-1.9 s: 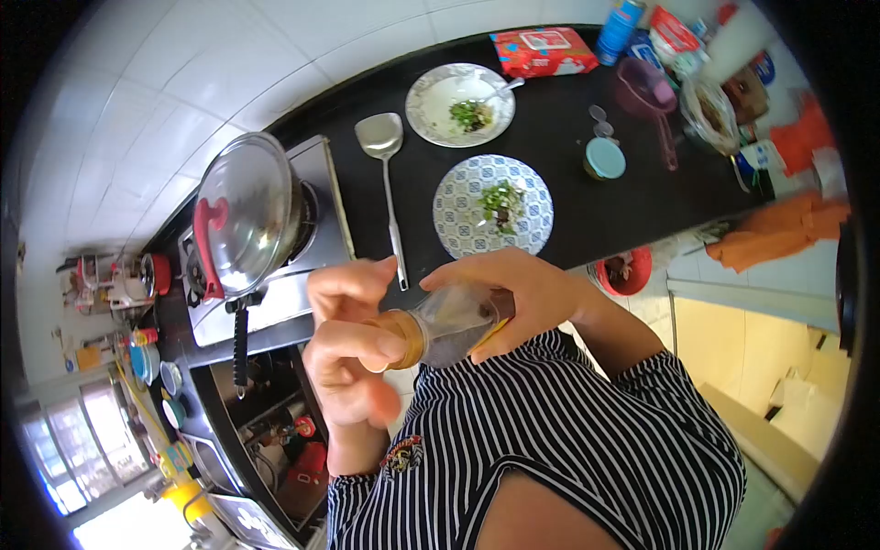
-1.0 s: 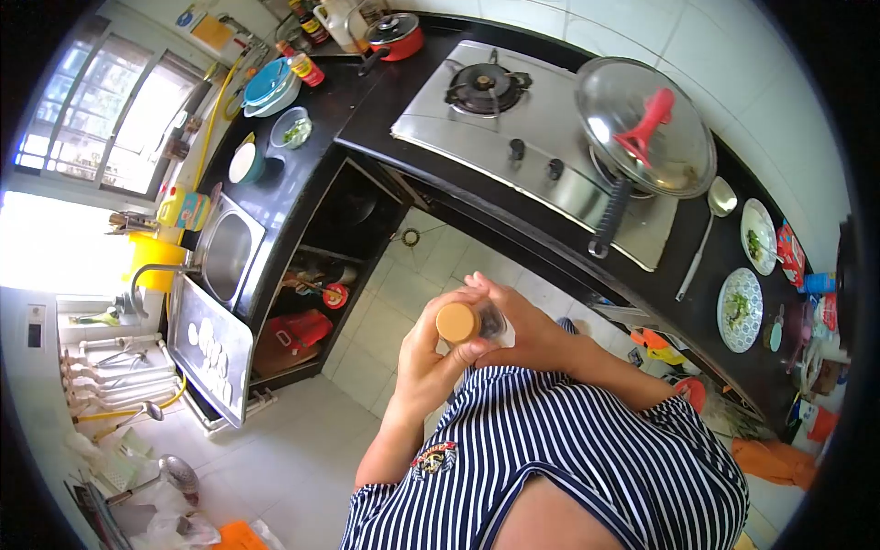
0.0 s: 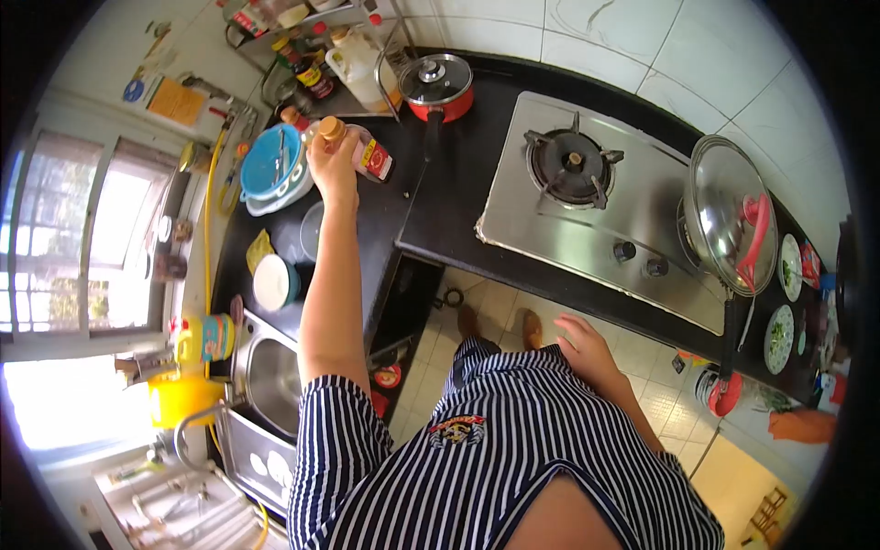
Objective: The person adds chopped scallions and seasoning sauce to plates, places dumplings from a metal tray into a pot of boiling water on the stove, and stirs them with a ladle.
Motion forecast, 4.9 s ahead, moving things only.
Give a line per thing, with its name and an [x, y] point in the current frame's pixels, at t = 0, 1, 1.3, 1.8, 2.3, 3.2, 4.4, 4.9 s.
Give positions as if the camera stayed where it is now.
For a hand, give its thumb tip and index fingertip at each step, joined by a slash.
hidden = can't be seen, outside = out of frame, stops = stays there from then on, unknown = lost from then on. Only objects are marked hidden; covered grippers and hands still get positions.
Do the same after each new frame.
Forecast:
clear sauce bottle with orange cap: [359, 151] [369, 113] stops
steel ladle with pale yellow handle: outside outside outside outside outside [307, 541] [372, 498] [368, 499]
left hand: [354, 131]/[344, 126] [371, 373]/[385, 377] [315, 499]/[319, 494] outside outside [311, 530]/[302, 526] outside/[416, 546] outside/[413, 547]
right hand: [560, 340]/[558, 321] [533, 361]/[526, 347] [520, 382]/[511, 370] [477, 424]/[469, 410] [454, 453]/[449, 438] outside/[320, 530] [396, 510]/[392, 506] [389, 510]/[386, 507]

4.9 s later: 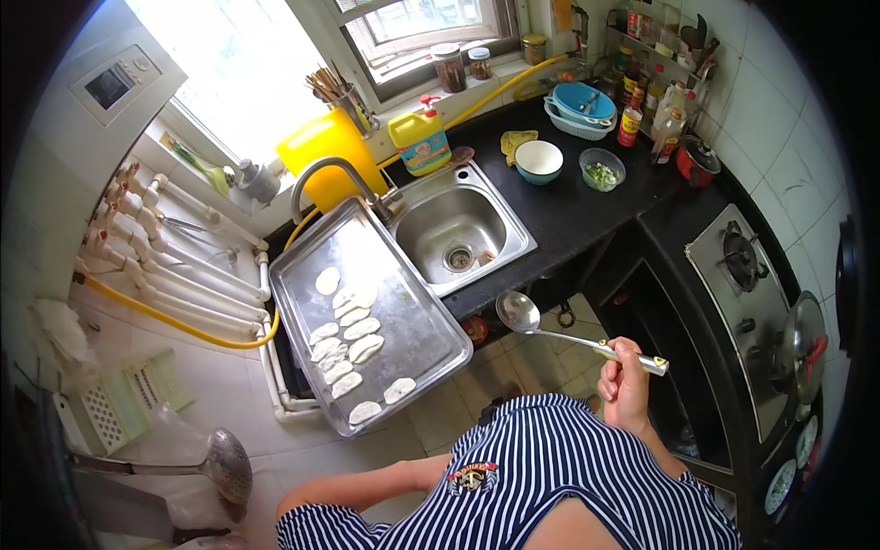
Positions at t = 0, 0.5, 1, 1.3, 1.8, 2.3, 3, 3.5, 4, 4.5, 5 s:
steel ladle with pale yellow handle: [577, 340] [571, 346] [573, 346] [573, 349] [567, 348] [573, 344] [578, 344] [586, 343] [639, 361] [746, 456] [758, 514]
left hand: [468, 494]/[490, 465] [465, 499]/[485, 476] [463, 498]/[484, 474] [462, 500]/[483, 473] [461, 493]/[483, 472] [465, 489]/[484, 466] [470, 484]/[487, 464] [472, 487]/[489, 463] [503, 438]/[504, 430] [599, 448]/[592, 441] [656, 461]/[647, 454]
right hand: [624, 344]/[613, 346] [619, 350]/[607, 352] [617, 353]/[606, 354] [620, 353]/[606, 354] [614, 351]/[599, 354] [618, 348]/[604, 350] [622, 348]/[607, 350] [624, 352]/[612, 352] [653, 367]/[635, 364] [744, 465]/[738, 457] [746, 538]/[744, 530]

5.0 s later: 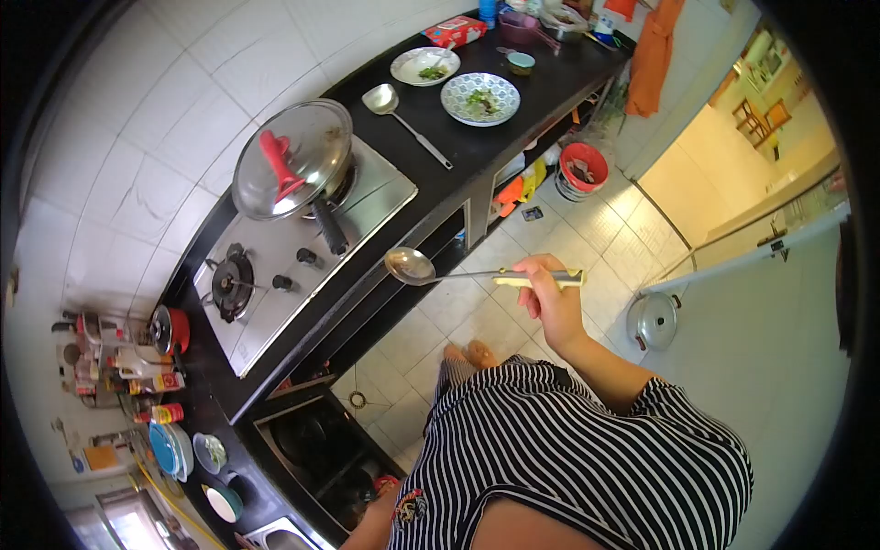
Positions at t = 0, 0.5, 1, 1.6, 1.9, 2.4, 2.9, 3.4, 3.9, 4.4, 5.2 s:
steel ladle with pale yellow handle: [481, 275] [563, 180] [597, 101] [545, 71] [506, 83] [409, 297] [395, 473] [340, 501] [309, 512] [311, 543] [313, 534]
steel spatula: [408, 126] [408, 126] [408, 126] [424, 147] [445, 221] [462, 462] outside outside hidden hidden hidden
left hand: [411, 472]/[410, 469] [455, 271]/[449, 271] [446, 152]/[420, 157] [457, 176]/[454, 193] [477, 264]/[467, 276] [512, 469]/[507, 466] outside unknown
right hand: [533, 262]/[518, 271] [620, 188]/[601, 191] [650, 108]/[634, 110] [605, 64]/[592, 69] [570, 67]/[553, 69] [463, 182]/[447, 213] [370, 405]/[382, 424] [293, 441]/[310, 456] [277, 467]/[289, 478] [272, 503]/[287, 510] [289, 511]/[300, 513]

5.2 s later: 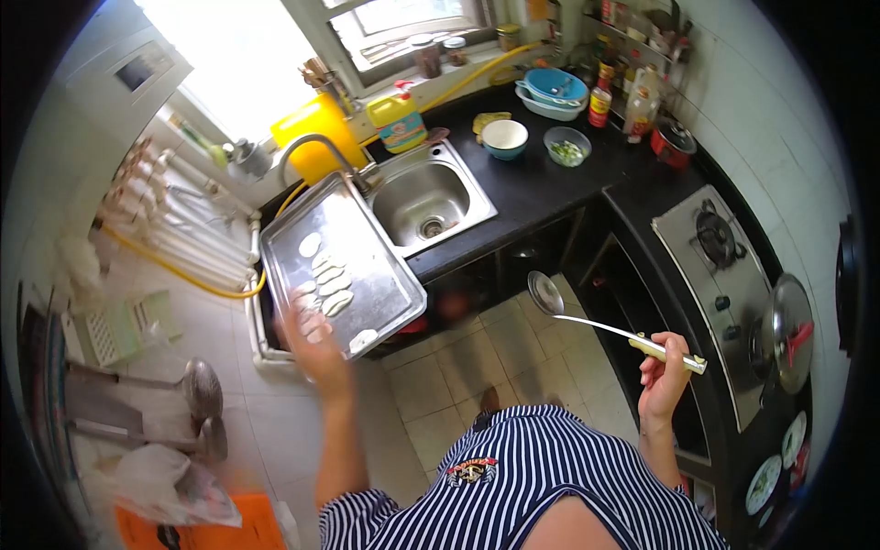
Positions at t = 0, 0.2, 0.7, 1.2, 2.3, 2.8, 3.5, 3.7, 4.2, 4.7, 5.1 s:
steel ladle with pale yellow handle: [612, 330] [619, 334] [610, 333] [582, 328] [530, 318] [534, 323] [540, 328] [549, 330] [545, 333] [577, 335] [606, 329]
rectangular metal tray: [338, 264] [338, 264] [342, 277] [344, 278] [344, 278] [344, 278] [344, 278] [344, 278] [344, 279] [351, 300] [400, 308]
white dumpling: [331, 362] [331, 362] [331, 362] [331, 356] [319, 324] [301, 268] stops
left hand: [324, 319]/[299, 298] [416, 344]/[422, 344] [366, 341]/[371, 336] [331, 362]/[325, 358] [311, 317]/[310, 316] [353, 323]/[345, 323] [289, 292]/[290, 292] [295, 313]/[303, 315] [344, 341]/[357, 341] [363, 376]/[362, 374] [402, 433]/[397, 435]
right hand: [675, 338]/[658, 339] [679, 351]/[661, 350] [668, 347]/[651, 344] [640, 337]/[624, 335] [584, 317]/[572, 319] [584, 322]/[573, 323] [592, 329]/[580, 330] [602, 333]/[589, 333] [601, 336]/[587, 338] [631, 341]/[616, 341] [649, 337]/[635, 338]

